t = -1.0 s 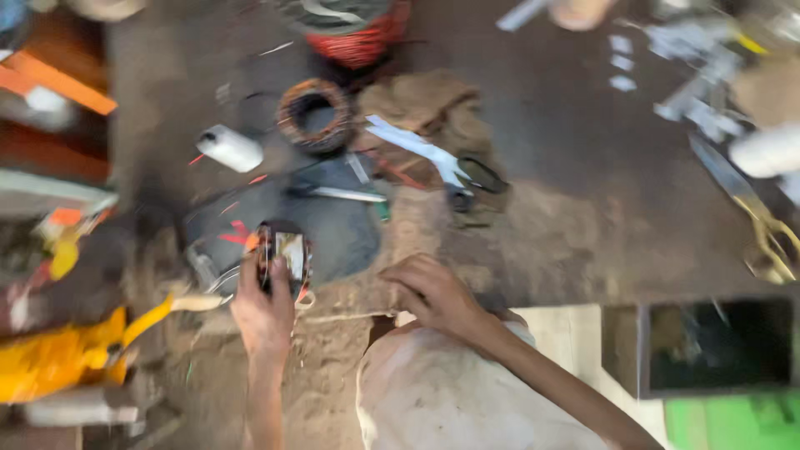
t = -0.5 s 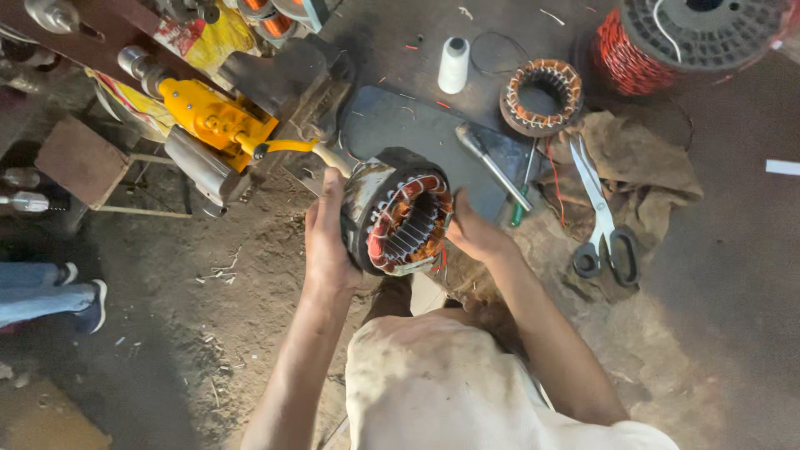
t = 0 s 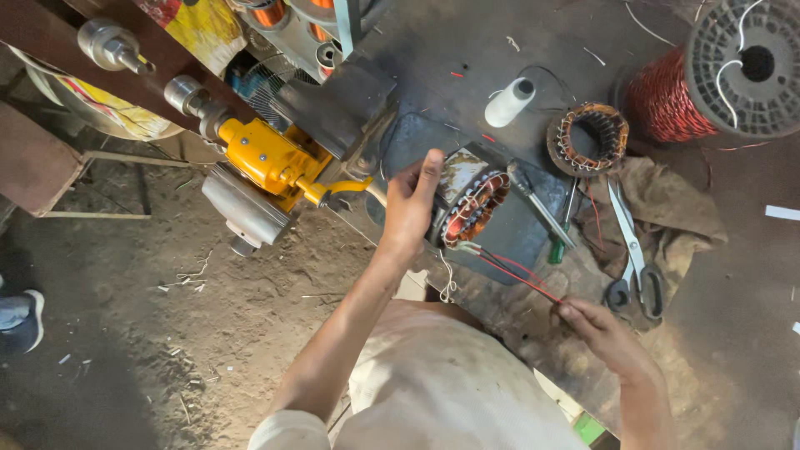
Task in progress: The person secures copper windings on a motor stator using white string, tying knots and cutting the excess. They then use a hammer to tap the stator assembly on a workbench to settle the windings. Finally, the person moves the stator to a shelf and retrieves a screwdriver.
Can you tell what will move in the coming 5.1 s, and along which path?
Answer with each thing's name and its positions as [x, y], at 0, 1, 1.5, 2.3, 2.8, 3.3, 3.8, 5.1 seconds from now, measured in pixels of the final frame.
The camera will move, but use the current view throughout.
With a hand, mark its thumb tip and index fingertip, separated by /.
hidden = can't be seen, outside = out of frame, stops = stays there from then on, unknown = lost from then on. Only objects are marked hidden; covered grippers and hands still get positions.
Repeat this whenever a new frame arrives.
large black-cased stator with copper windings: [466, 200] [428, 354] [495, 278] [398, 422] [363, 436] outside outside outside
small ring stator with copper windings: [588, 139] [588, 139] [588, 139] [601, 133] [698, 134] [238, 397] outside outside
knotted piece of white string: [448, 280] [511, 244] hidden hidden hidden hidden hidden hidden
left hand: [435, 157]/[451, 177] [392, 343]/[403, 357] [476, 259]/[470, 264] [355, 424]/[370, 418] [320, 442]/[331, 429] outside outside outside
right hand: [554, 311]/[548, 318] [554, 219]/[557, 210] unknown

